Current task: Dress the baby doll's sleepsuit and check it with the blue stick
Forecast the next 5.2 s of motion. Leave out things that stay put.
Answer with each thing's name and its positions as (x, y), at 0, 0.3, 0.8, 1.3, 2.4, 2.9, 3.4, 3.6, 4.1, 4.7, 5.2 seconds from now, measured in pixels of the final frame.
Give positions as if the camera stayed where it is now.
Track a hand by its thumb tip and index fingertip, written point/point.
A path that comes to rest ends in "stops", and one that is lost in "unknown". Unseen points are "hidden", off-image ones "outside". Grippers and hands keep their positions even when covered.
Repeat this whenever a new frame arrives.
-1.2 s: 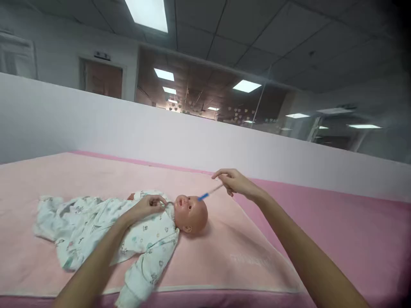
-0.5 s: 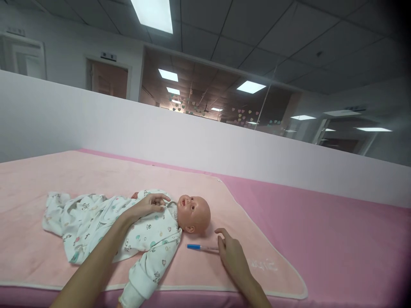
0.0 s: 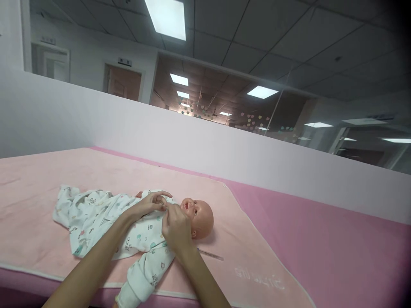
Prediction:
left hand: (166, 209)/(173, 198) (164, 209)/(172, 198) (167, 206)/(169, 199) (166, 205)/(168, 200) (147, 212)/(152, 204) (149, 211)/(153, 206) (148, 212)/(154, 209) (147, 212)/(153, 208) (147, 213)/(152, 210) (131, 216)/(142, 207) (131, 212)/(140, 199)
right hand: (175, 213)/(170, 208) (165, 214)/(159, 200) (167, 213)/(163, 202) (169, 208)/(165, 200) (147, 218)/(147, 215) (148, 218)/(147, 218) (148, 217)/(147, 209) (148, 217)/(146, 208) (149, 217)/(149, 216) (152, 217)/(151, 219) (123, 222)/(126, 216)

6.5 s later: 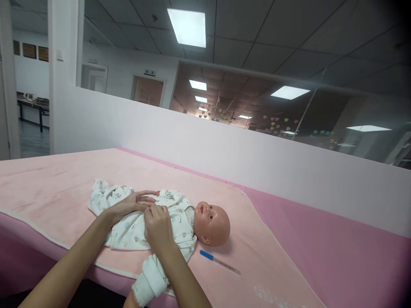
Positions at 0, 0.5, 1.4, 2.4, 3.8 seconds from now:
left hand: (150, 208)/(157, 193) (151, 206)/(158, 192) (160, 208)/(161, 207) (181, 196)/(180, 200) (167, 200)/(170, 202)
right hand: (151, 216)/(146, 215) (147, 213)/(147, 214) (219, 255)/(218, 247) (190, 202)/(187, 206) (178, 206)/(175, 206)

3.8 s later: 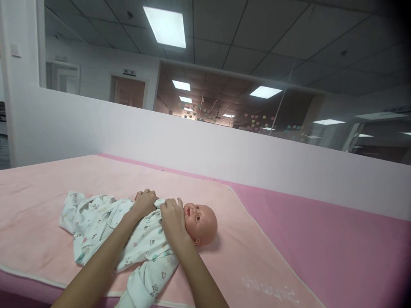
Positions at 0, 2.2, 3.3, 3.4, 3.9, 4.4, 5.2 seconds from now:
left hand: (154, 205)/(157, 206) (150, 206)/(156, 205) (150, 205)/(155, 206) (150, 206)/(155, 206) (155, 204)/(161, 197) (170, 217)/(173, 210) (162, 196)/(165, 195)
right hand: (165, 210)/(161, 210) (215, 204)/(211, 204) (214, 200)/(207, 203) (214, 200)/(208, 203) (207, 203)/(201, 207) (207, 203)/(201, 208) (167, 208)/(166, 210)

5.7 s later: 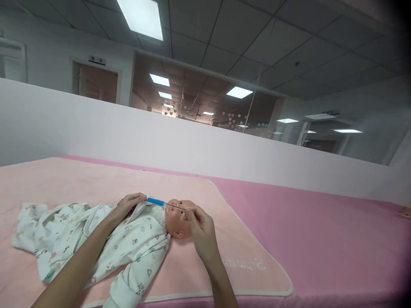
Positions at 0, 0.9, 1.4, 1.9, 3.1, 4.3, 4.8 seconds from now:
blue-capped thermometer stick: (168, 204) (195, 248) stops
left hand: (146, 197)/(146, 201) (149, 206)/(152, 205) (149, 206)/(153, 204) (147, 218)/(155, 212) unknown
right hand: (189, 208)/(183, 215) (159, 227)/(154, 225) (155, 216)/(150, 211) (154, 215)/(149, 214) (152, 216)/(145, 211) (150, 217)/(148, 210) (152, 215)/(149, 207)

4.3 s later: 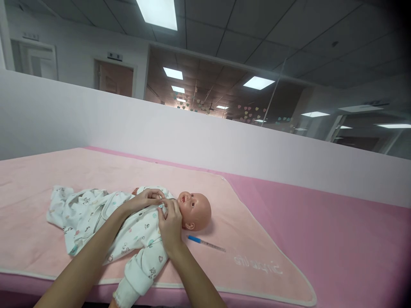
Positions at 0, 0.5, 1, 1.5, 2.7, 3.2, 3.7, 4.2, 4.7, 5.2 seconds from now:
left hand: (164, 200)/(165, 200) (163, 201)/(164, 200) (163, 202)/(164, 200) (162, 201)/(165, 200) (143, 217)/(142, 210) (144, 214)/(146, 211) (143, 215)/(142, 211) (143, 215)/(144, 211) (144, 213)/(144, 209) (142, 216)/(143, 208)
right hand: (162, 207)/(160, 201) (164, 206)/(161, 198) (163, 208)/(161, 199) (166, 205)/(161, 201) (149, 209)/(149, 210) (149, 210)/(150, 210) (149, 210)/(150, 211) (149, 210)/(149, 211) (148, 209)/(147, 209) (147, 207)/(145, 208)

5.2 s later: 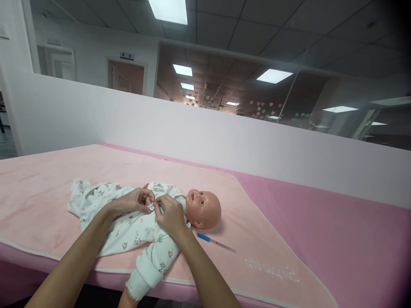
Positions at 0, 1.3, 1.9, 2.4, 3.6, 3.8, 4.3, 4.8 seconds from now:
left hand: (152, 212)/(153, 204) (154, 198)/(154, 200) (153, 191)/(152, 194) (133, 204)/(140, 197) (132, 215)/(136, 209) (131, 215)/(137, 207) (129, 214)/(136, 208) (132, 212)/(136, 211)
right hand: (157, 203)/(155, 204) (153, 206)/(153, 199) (137, 214)/(138, 211) (139, 210)/(140, 208) stops

